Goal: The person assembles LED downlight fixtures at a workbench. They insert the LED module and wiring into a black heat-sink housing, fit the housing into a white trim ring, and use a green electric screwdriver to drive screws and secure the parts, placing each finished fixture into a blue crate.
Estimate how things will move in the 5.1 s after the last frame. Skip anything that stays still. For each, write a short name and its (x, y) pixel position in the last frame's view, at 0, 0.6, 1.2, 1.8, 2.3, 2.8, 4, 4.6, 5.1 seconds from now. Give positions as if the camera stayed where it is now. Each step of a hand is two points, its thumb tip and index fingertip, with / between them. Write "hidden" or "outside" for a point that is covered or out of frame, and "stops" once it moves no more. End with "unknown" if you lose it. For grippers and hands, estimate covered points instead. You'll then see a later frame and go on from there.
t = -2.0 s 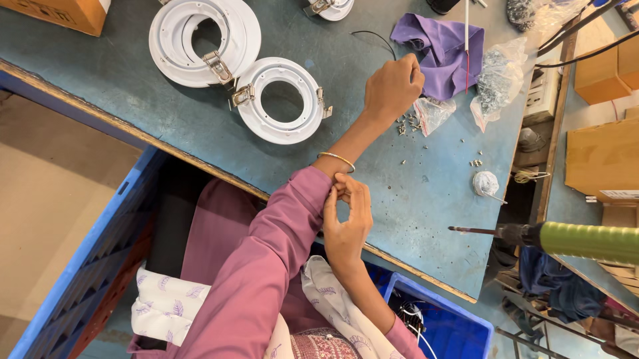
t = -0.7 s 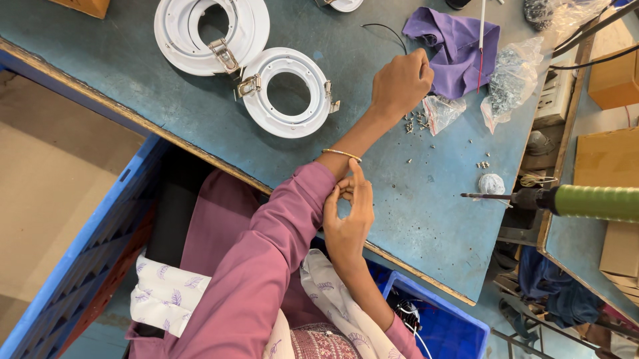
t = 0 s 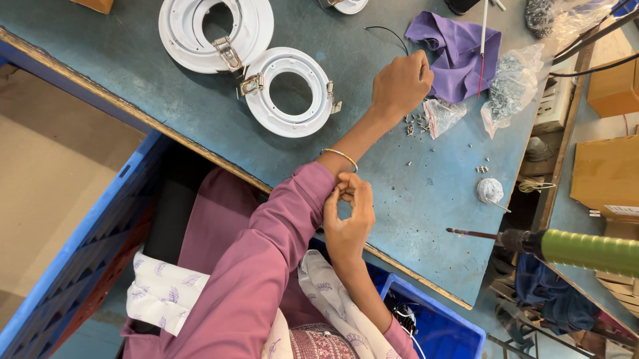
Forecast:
left hand: (427, 71)/(421, 74) (427, 70)/(419, 73) (427, 70)/(421, 75) (427, 71)/(422, 74) (427, 69)/(422, 72) (429, 58)/(425, 63) (424, 55)/(423, 62) (425, 57)/(432, 60) (426, 51)/(437, 55)
right hand: (334, 191)/(342, 173) (336, 194)/(339, 178) (336, 194)/(340, 180) (335, 196)/(338, 181) (336, 196)/(337, 186) (323, 202)/(338, 175) (312, 208)/(326, 175) (502, 38)/(522, 23) unknown

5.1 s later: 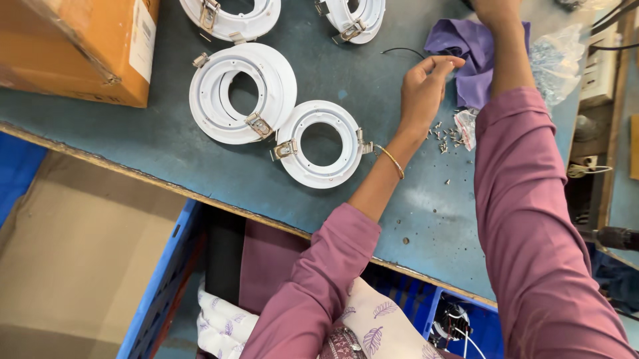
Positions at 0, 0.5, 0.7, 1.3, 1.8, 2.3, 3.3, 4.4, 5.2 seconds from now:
black LED heat-sink housing with wire: outside outside outside (488, 151) (395, 204) (382, 198) (386, 198) stops
purple cloth: (469, 55) (469, 55) (469, 55) (469, 55) (469, 55) (469, 55) (459, 46) (471, 49) (427, 123)
left hand: (450, 62)/(462, 63) (443, 64)/(455, 65) (441, 65)/(452, 64) (471, 84)/(489, 83) (411, 250)/(419, 187) (389, 232)/(393, 175) stops

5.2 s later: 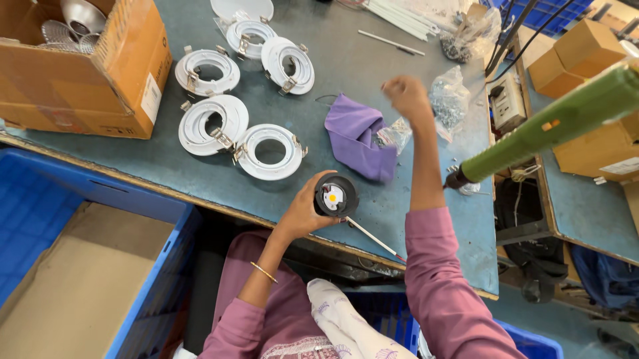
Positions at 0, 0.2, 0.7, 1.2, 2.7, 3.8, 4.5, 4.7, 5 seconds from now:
black LED heat-sink housing with wire: (335, 196) (336, 196) (337, 195) (338, 195) (349, 216) (356, 211) (348, 212) stops
purple cloth: (357, 138) (357, 138) (364, 134) (470, 65) (359, 260) (380, 208) (372, 236) (375, 244) (368, 251)
left hand: (341, 221)/(333, 172) (342, 221)/(334, 172) (343, 221)/(335, 171) (343, 221)/(335, 171) (343, 237)/(351, 191) (348, 232)/(361, 188) (343, 231)/(354, 189) stops
right hand: (381, 83)/(384, 87) (371, 121)/(385, 128) (360, 129)/(376, 128) (565, 36)/(550, 7) (351, 231)/(350, 216) (371, 231)/(355, 219) (358, 227)/(363, 213) (364, 226)/(358, 208) (356, 230)/(343, 209)

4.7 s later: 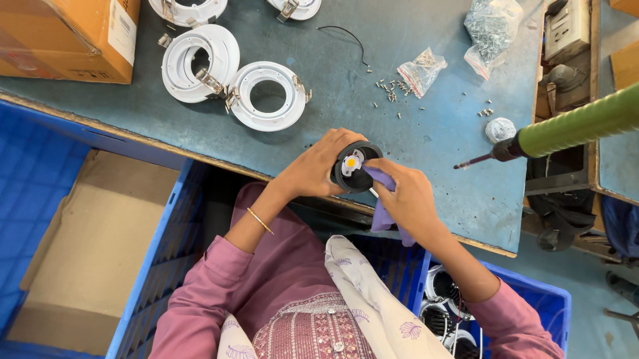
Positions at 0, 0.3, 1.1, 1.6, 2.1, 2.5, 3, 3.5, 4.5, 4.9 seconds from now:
black LED heat-sink housing with wire: (357, 167) (360, 168) (352, 170) (349, 178) (343, 190) (340, 193) (335, 192) stops
purple cloth: (385, 204) (378, 212) (391, 198) (390, 205) (334, 248) (332, 263) (329, 264) (349, 241) (325, 230) (327, 228)
left hand: (351, 187)/(364, 142) (351, 188)/(366, 145) (343, 198)/(341, 132) (336, 198)/(355, 152) (329, 198)/(344, 165) (331, 199)/(339, 170) (333, 198)/(328, 168) (340, 200)/(325, 160) (334, 194)/(322, 161) (334, 196)/(325, 161)
right hand: (375, 182)/(369, 162) (366, 185)/(353, 162) (360, 194)/(351, 165) (361, 202)/(350, 172) (347, 220)/(345, 189) (343, 219)/(339, 196) (340, 222)/(329, 208) (375, 209)/(375, 218) (332, 209)/(321, 191) (348, 205)/(336, 188)

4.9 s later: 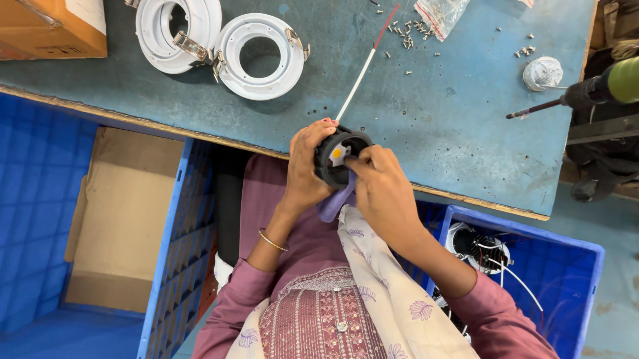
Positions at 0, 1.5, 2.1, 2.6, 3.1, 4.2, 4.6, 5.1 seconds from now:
black LED heat-sink housing with wire: (342, 158) (340, 161) (339, 153) (343, 148) (350, 119) (354, 119) (339, 128) (342, 126)
purple cloth: (337, 200) (342, 210) outside outside stops
left hand: (344, 165)/(331, 129) (340, 162)/(324, 134) (343, 160)/(322, 126) (348, 160)/(324, 121) (352, 149)/(335, 92) (357, 146)/(342, 96) (352, 148)/(340, 96) (350, 140)/(341, 116)
right hand: (359, 177)/(345, 159) (350, 182)/(341, 165) outside outside outside outside outside outside

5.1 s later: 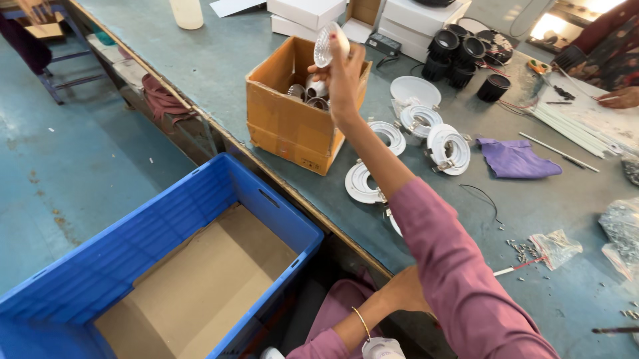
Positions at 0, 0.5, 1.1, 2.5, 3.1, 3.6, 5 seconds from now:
black LED heat-sink housing with wire: (450, 293) (452, 293) (449, 292) (434, 293) (446, 286) (488, 314) (573, 349)
silver faceted reflector cup: (330, 46) (506, 259) (458, 289) (450, 290) (449, 286) (469, 314) hidden
white trim ring with spring clips: (395, 221) (395, 221) (395, 221) (395, 221) (395, 221) (395, 221) (483, 318)
left hand: (447, 310)/(442, 286) (442, 316)/(443, 263) (440, 315)/(445, 266) (432, 312)/(437, 266) (442, 308)/(442, 262) (456, 306)/(466, 249) (445, 318)/(468, 325)
right hand: (332, 33)/(329, 39) (507, 285)/(524, 235) (434, 307)/(472, 272) (435, 288)/(451, 271) (468, 287)/(477, 275) (528, 330)/(496, 295) (548, 358)/(595, 323)

